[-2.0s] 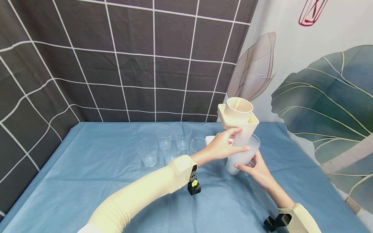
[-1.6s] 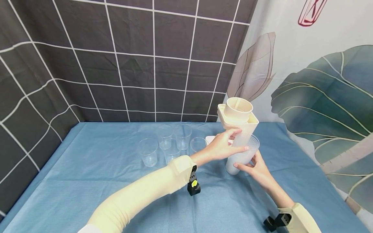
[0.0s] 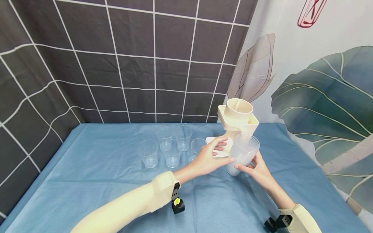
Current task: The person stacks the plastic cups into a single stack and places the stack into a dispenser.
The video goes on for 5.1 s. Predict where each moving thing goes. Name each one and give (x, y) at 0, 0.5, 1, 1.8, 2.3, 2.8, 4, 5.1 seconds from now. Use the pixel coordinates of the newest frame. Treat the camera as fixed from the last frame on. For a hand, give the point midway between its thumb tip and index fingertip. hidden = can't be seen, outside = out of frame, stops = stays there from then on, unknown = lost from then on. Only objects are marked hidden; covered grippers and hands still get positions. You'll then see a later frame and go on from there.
left hand: (234, 148) (221, 148) (205, 149) (179, 154) (160, 149) (146, 145) (148, 149) (149, 151)

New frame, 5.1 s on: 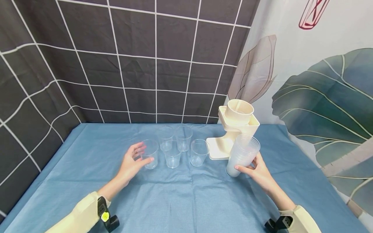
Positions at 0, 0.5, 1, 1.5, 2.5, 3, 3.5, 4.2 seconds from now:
clear plastic cup: (150, 155) (150, 153) (152, 151) (156, 150) (169, 150) (175, 150) (180, 149) (190, 146)
left hand: (149, 151) (150, 149) (152, 147) (156, 145) (169, 145) (176, 145) (180, 144) (192, 142)

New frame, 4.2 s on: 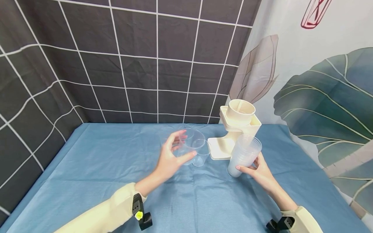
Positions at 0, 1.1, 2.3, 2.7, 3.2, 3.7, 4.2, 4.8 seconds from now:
clear plastic cup: (191, 146) (207, 145) (222, 144) (225, 143) (230, 139) (235, 135) (239, 130) (243, 126)
left hand: (193, 142) (211, 142) (225, 141) (227, 140) (232, 135) (238, 131) (240, 126) (244, 121)

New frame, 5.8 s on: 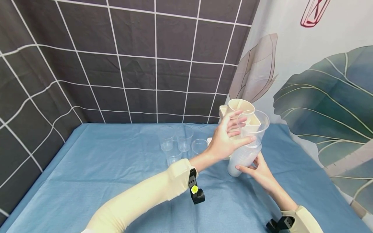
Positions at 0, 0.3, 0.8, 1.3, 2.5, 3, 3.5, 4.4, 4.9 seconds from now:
clear plastic cup: (252, 129) (251, 130) (252, 133) (251, 136) (249, 142) (249, 144) (249, 146) stops
left hand: (251, 123) (250, 124) (252, 127) (252, 129) (250, 134) (250, 137) (249, 139) stops

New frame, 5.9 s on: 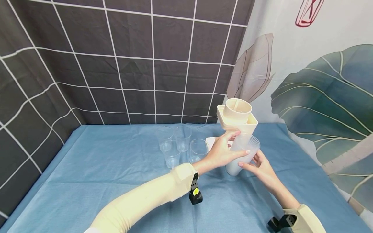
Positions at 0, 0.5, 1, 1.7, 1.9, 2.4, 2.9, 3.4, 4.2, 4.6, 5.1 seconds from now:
left hand: (247, 142) (245, 142) (234, 147) (202, 145) (193, 143) (175, 133) (161, 126) (160, 127) (162, 132) (164, 135) (166, 137)

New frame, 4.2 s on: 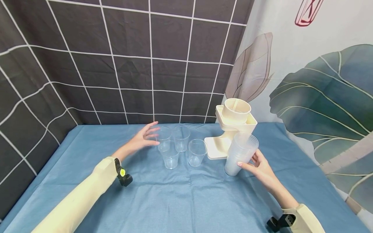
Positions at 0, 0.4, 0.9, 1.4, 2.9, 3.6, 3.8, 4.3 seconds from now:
clear plastic cup: (163, 140) (163, 140) (164, 140) (163, 140) (155, 139) (151, 135) (151, 132) (153, 128)
left hand: (160, 133) (163, 135) (164, 137) (163, 137) (159, 136) (154, 132) (154, 129) (157, 124)

